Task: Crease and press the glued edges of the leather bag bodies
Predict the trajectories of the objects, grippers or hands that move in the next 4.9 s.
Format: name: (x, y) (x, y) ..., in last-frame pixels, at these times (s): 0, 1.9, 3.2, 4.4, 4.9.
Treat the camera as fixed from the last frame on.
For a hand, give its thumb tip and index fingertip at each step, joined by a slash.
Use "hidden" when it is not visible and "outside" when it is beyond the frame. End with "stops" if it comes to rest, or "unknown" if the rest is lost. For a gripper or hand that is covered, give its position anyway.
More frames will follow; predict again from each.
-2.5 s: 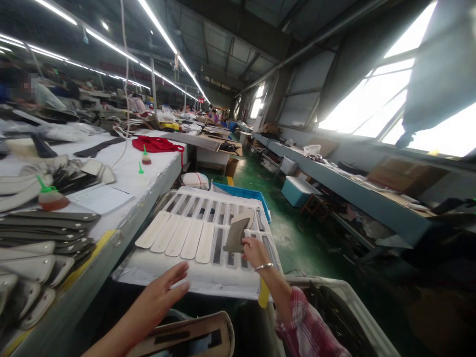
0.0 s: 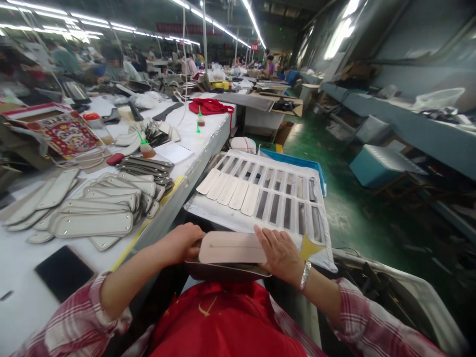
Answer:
gray leather bag body: (227, 271) (225, 268) (238, 255) hidden (220, 276)
cream oblong base panel: (232, 248) (229, 251) (237, 251) hidden (222, 259)
left hand: (200, 244)/(204, 240) (230, 279)/(252, 261) (235, 260)/(249, 256) unknown
right hand: (257, 257)/(255, 226) (274, 263)/(262, 252) unknown

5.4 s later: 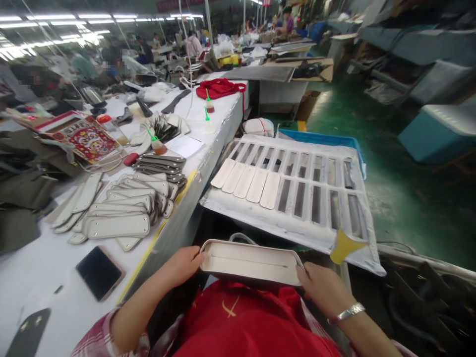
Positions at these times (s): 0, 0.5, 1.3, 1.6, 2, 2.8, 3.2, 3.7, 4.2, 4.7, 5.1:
gray leather bag body: (250, 278) (251, 279) (251, 276) (251, 276) (250, 278) (243, 272) (242, 268) (245, 266) (247, 257) (247, 256) (253, 284)
cream oblong base panel: (250, 263) (251, 262) (250, 263) (251, 263) (250, 263) (241, 266) (240, 266) (245, 265) (247, 267) (246, 268) (252, 272)
left hand: (206, 251)/(198, 264) (205, 252)/(201, 265) (208, 251)/(202, 264) (208, 248)/(201, 265) (209, 249)/(200, 261) (275, 293)/(284, 275) (279, 300)/(287, 278) (275, 302)/(284, 273) (208, 254)/(201, 256) (219, 254)/(216, 248) (271, 256)/(280, 260)
right hand: (298, 268)/(306, 281) (306, 279)/(300, 278) (302, 275)/(301, 279) (303, 277)/(299, 277) (302, 276)/(297, 275) (300, 271)/(305, 283) (297, 268)/(302, 280) (286, 266)/(302, 277) (286, 267)/(304, 278) (293, 263)/(302, 267) (288, 255)/(286, 257)

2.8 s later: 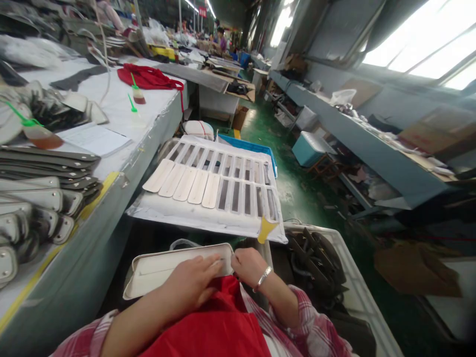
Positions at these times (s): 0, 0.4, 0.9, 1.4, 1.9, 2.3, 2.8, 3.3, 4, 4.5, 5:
gray leather bag body: (181, 278) (180, 274) (183, 270) (185, 260) (185, 259) (192, 285) (193, 287) (187, 272) (186, 261) (178, 263) (168, 264)
cream oblong base panel: (178, 272) (178, 272) (183, 269) (185, 271) (184, 271) (190, 273) (192, 274) (187, 268) (182, 270) (177, 270) (171, 271)
left hand: (212, 286)/(220, 266) (217, 291)/(224, 267) (212, 295)/(220, 264) (135, 271)/(124, 278) (150, 267)/(147, 261) (208, 252)/(216, 253) (205, 258)/(217, 256) (205, 258)/(213, 250) (176, 254)/(190, 257) (164, 257)/(179, 255) (142, 265)/(157, 262)
right hand: (234, 257)/(237, 267) (231, 255)/(235, 265) (223, 257)/(235, 262) (223, 258)/(237, 262) (228, 252)/(236, 253) (223, 246)/(222, 248) (226, 254)/(226, 254) (218, 249)/(222, 248) (203, 249)/(197, 249) (182, 250)/(177, 255) (162, 253)/(160, 257)

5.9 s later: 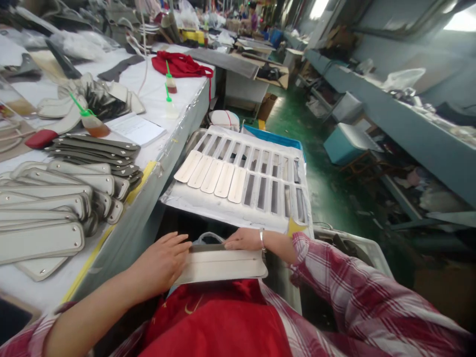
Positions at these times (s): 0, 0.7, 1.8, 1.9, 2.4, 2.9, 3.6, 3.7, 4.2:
cream oblong base panel: (220, 266) (219, 274) (217, 265) (216, 261) (216, 259) (214, 256) (214, 255) stops
left hand: (187, 265)/(196, 259) (243, 284)/(244, 286) (240, 270)/(238, 274) (240, 265)/(237, 270) (228, 263)/(223, 270) (222, 262)/(221, 264) (199, 269)/(196, 271) (199, 268)/(196, 272) (195, 267)/(193, 271)
right hand: (227, 246)/(222, 248) (266, 285)/(260, 285) (252, 271)/(247, 288) unknown

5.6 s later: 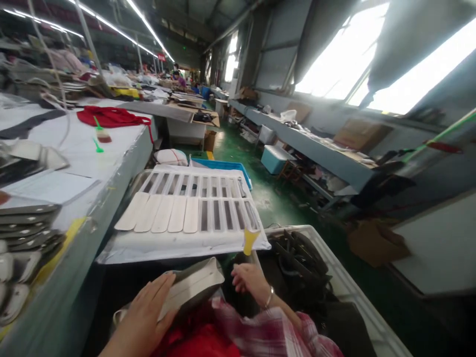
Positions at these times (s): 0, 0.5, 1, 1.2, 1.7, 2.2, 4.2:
gray leather bag body: (178, 296) (187, 298) (192, 289) (188, 282) (178, 291) (183, 271) hidden
cream oblong base panel: (178, 295) (184, 291) (189, 284) (186, 281) (176, 289) (184, 277) hidden
yellow plastic scraper: (250, 240) (245, 241) (241, 242) (225, 254) (223, 252) (233, 280) (227, 284)
left hand: (171, 308)/(176, 281) (202, 287)/(202, 260) (208, 277)/(211, 254) (214, 237)/(213, 234) (220, 229)/(221, 244) (208, 235)/(224, 249) unknown

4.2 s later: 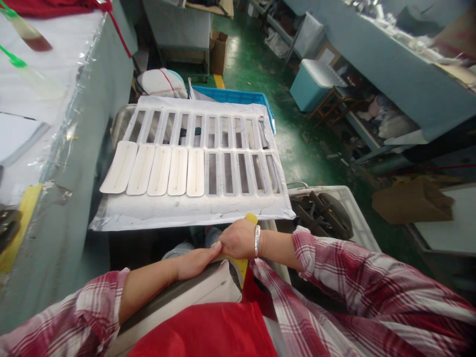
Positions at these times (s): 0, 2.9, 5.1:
yellow plastic scraper: (242, 254) (263, 277) hidden
right hand: (217, 247)/(226, 246) (258, 256)/(263, 273) unknown

